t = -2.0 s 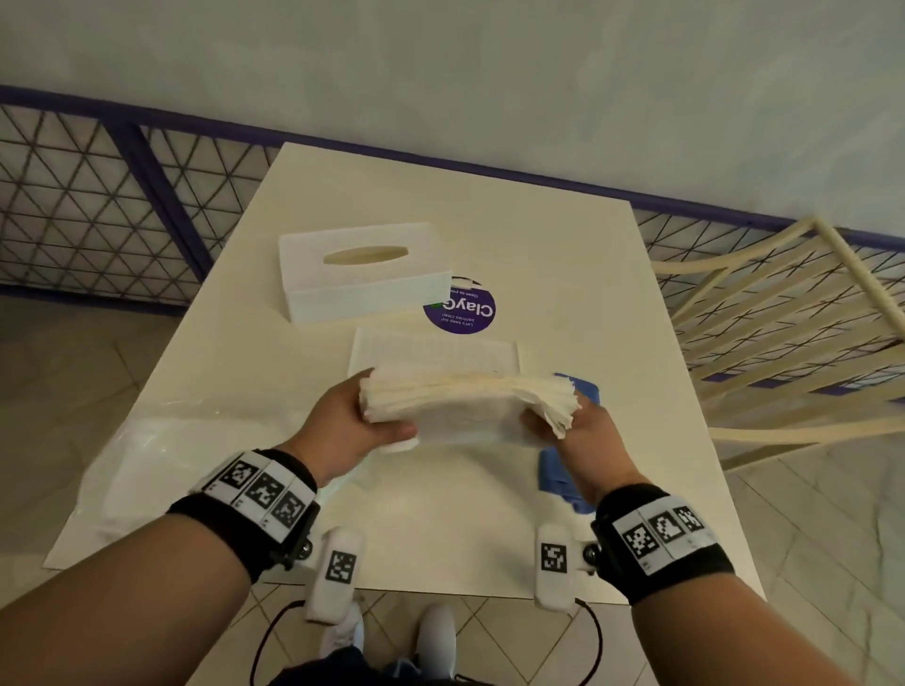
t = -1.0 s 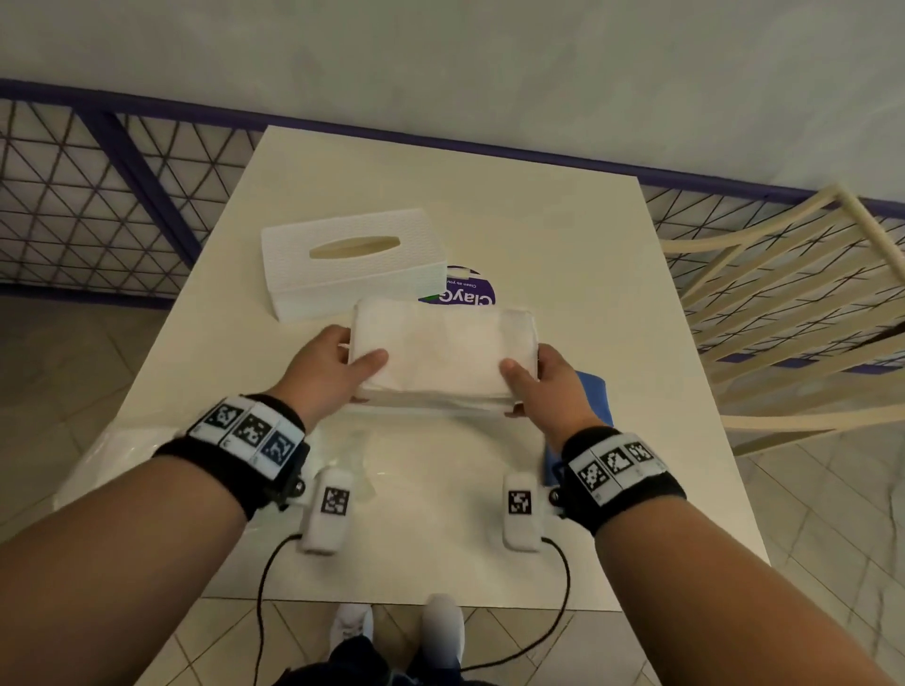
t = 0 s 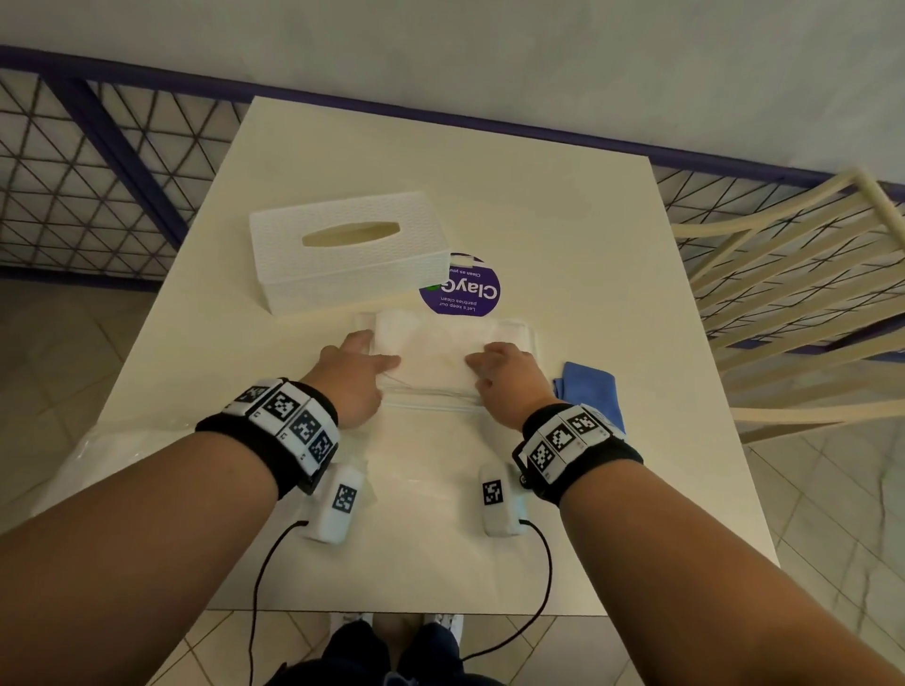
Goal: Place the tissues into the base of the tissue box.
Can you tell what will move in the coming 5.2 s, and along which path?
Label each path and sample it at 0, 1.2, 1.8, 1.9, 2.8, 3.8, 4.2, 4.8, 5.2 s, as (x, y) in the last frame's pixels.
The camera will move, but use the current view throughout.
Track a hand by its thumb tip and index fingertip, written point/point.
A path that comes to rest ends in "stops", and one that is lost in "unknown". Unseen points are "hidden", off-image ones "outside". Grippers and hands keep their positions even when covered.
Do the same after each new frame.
first stack of white tissues: (450, 354) (435, 368) stops
second stack of white tissues: hidden (226, 486) (244, 467) (249, 466) (268, 458) (248, 441) (263, 462) (342, 436) (407, 384)
clear plastic tissue wrapper: (141, 460) (186, 489) (183, 482) (187, 481) (156, 492) (142, 491) (141, 494) (146, 495) (126, 476)
left hand: (378, 386)/(398, 356) (226, 564)/(180, 413) (224, 562)/(163, 411) (224, 562)/(163, 411) (304, 494)/(291, 417) (255, 433)/(254, 427) (289, 513)/(253, 404) (302, 530)/(256, 426) (306, 383)/(330, 341)
right hand: (483, 377)/(467, 358) (245, 470)/(279, 445) (275, 417)/(320, 409) (285, 429)/(328, 441) (299, 428)/(325, 416) (318, 362)/(292, 443) (279, 397)/(283, 429) (403, 419)/(404, 400) (489, 379)/(479, 349)

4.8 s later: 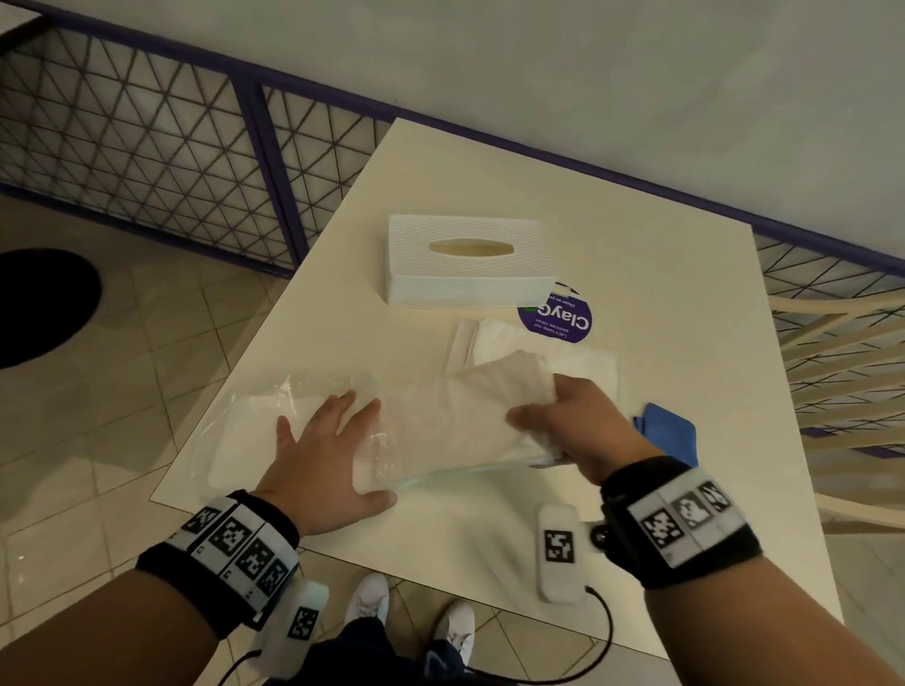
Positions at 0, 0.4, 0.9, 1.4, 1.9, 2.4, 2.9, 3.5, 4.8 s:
second stack of white tissues: (460, 419) (550, 382) (547, 448) (562, 410) (565, 354) (553, 364) (545, 362) (556, 378) (556, 378)
third stack of white tissues: (262, 438) hidden hidden hidden hidden hidden hidden (360, 440) (461, 391)
clear plastic tissue wrapper: (290, 431) (281, 411) (281, 411) (281, 411) (281, 411) (281, 411) (281, 411) (324, 437) (336, 444)
left hand: (400, 496)/(373, 397) (471, 360)/(460, 334) (471, 446)/(489, 401) (490, 397)/(480, 371) (509, 345)/(489, 304) (500, 371)/(519, 344) (494, 360)/(511, 333) (348, 517)/(362, 367) (359, 515)/(363, 368)
right hand: (511, 417)/(512, 401) (613, 393)/(604, 366) (591, 471)/(598, 449) (607, 441)/(613, 425) (619, 364)/(632, 367) (573, 384)/(569, 353) (574, 382)/(571, 344) (386, 429)/(371, 387) (483, 363)/(485, 349)

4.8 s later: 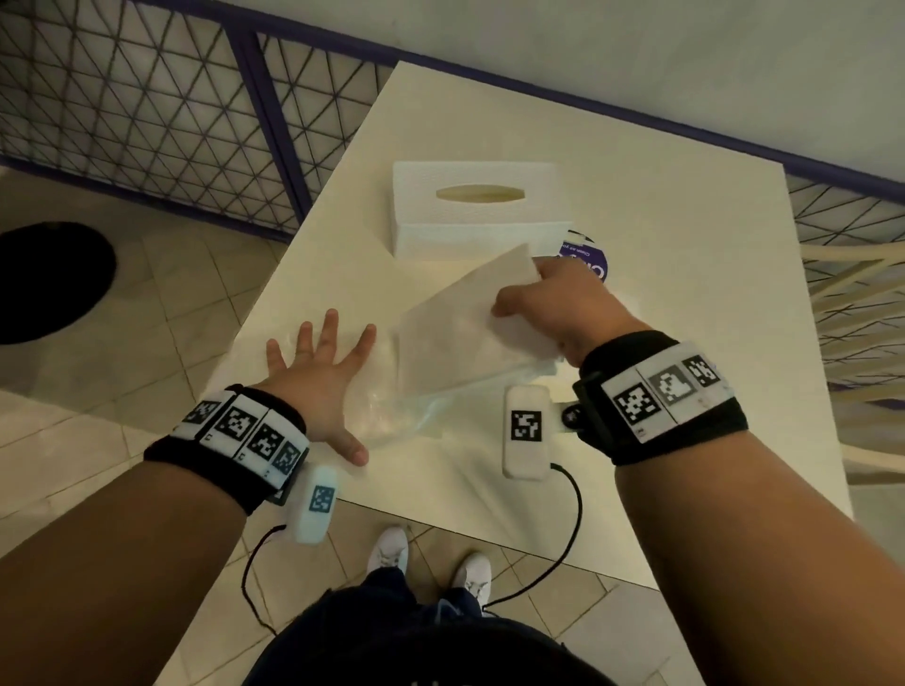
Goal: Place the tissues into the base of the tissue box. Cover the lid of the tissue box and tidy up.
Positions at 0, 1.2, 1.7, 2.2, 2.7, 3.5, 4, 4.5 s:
third stack of white tissues: (471, 328) (553, 379) (586, 293) (571, 301) (556, 310) (567, 308) stops
clear plastic tissue wrapper: (346, 389) (330, 362) (330, 362) (330, 362) (330, 362) (330, 362) (367, 359) (382, 321)
left hand: (373, 460)/(372, 317) (494, 376)/(495, 344) (521, 278)/(499, 239) (530, 279)/(520, 235) (530, 325)/(539, 285) (426, 321)/(416, 269) (337, 341)/(321, 335) (351, 322)/(359, 319)
right hand: (493, 305)/(496, 292) (599, 409)/(610, 381) (644, 301)/(678, 284) (628, 298)/(651, 275) (572, 317)/(578, 284) (523, 319)/(527, 289) (356, 406)/(407, 442) (427, 319)/(430, 318)

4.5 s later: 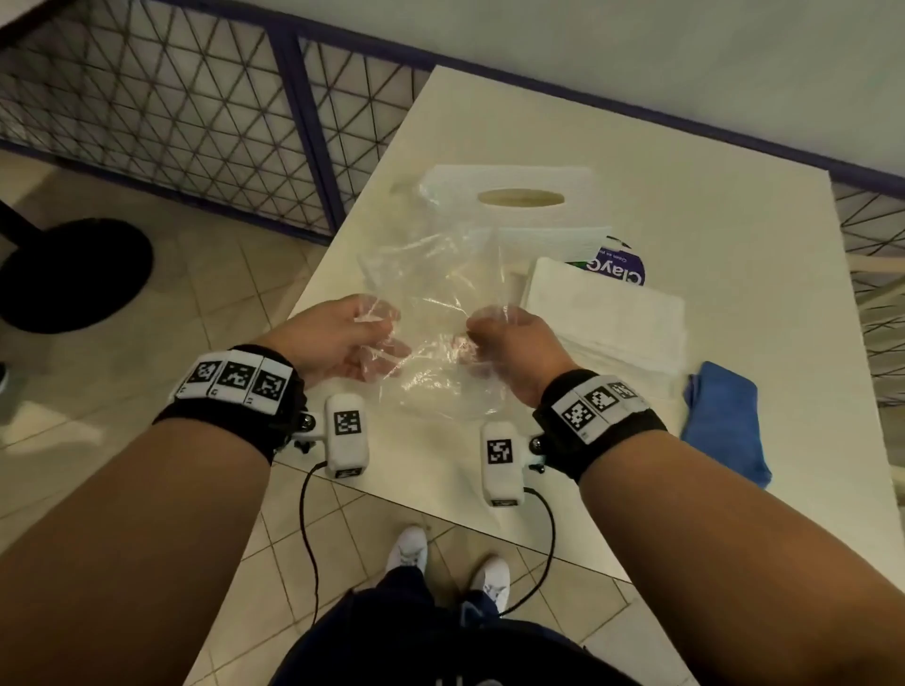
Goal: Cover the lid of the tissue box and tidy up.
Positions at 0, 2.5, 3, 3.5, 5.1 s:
clear plastic tissue wrapper: (436, 322) hidden hidden hidden (773, 279)

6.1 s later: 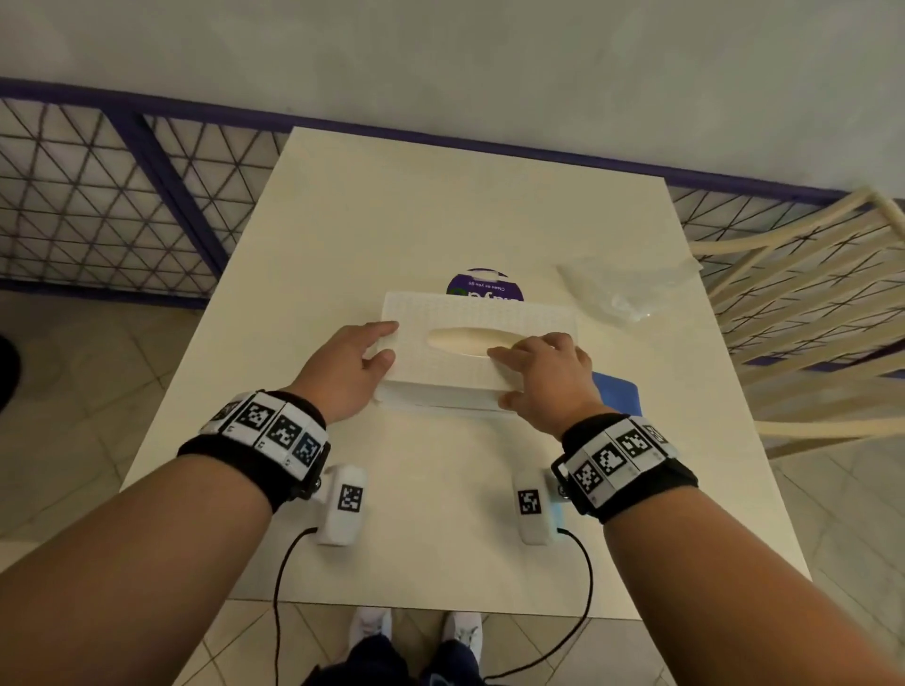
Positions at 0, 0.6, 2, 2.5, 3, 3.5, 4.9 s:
third stack of white tissues: (467, 342) (467, 342) (467, 342) (467, 342) (467, 342) (467, 342) (469, 365)
white tissue box lid with oval slot: (478, 349) (482, 357) (472, 378) (469, 372) stops
left hand: (390, 349)/(396, 321) (403, 355)/(402, 317) (395, 381)/(393, 338) stops
right hand: (497, 392)/(492, 342) (553, 377)/(565, 326) (496, 370)/(494, 361) (472, 370)/(476, 373) (474, 368)/(472, 370) (466, 359)/(466, 369) (468, 337)/(469, 337)

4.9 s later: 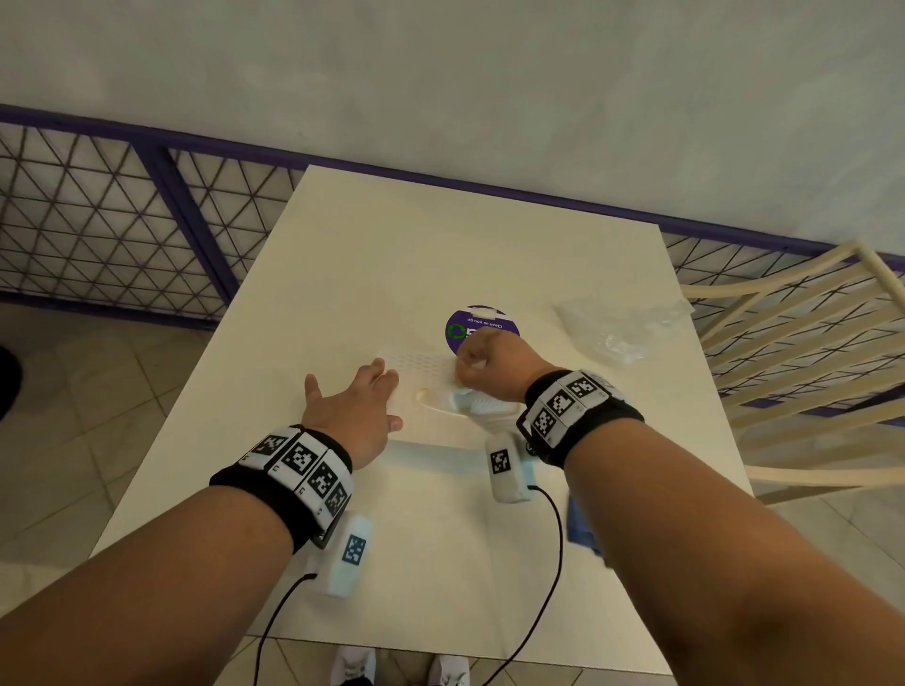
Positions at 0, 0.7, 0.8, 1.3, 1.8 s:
left hand: (392, 413)/(391, 371) (393, 413)/(391, 369) (394, 413)/(390, 370) (397, 412)/(394, 369) (380, 443)/(396, 440)
right hand: (464, 374)/(465, 374) (474, 368)/(471, 374) (477, 367)/(475, 373) (484, 364)/(478, 361) (546, 448)/(532, 435)

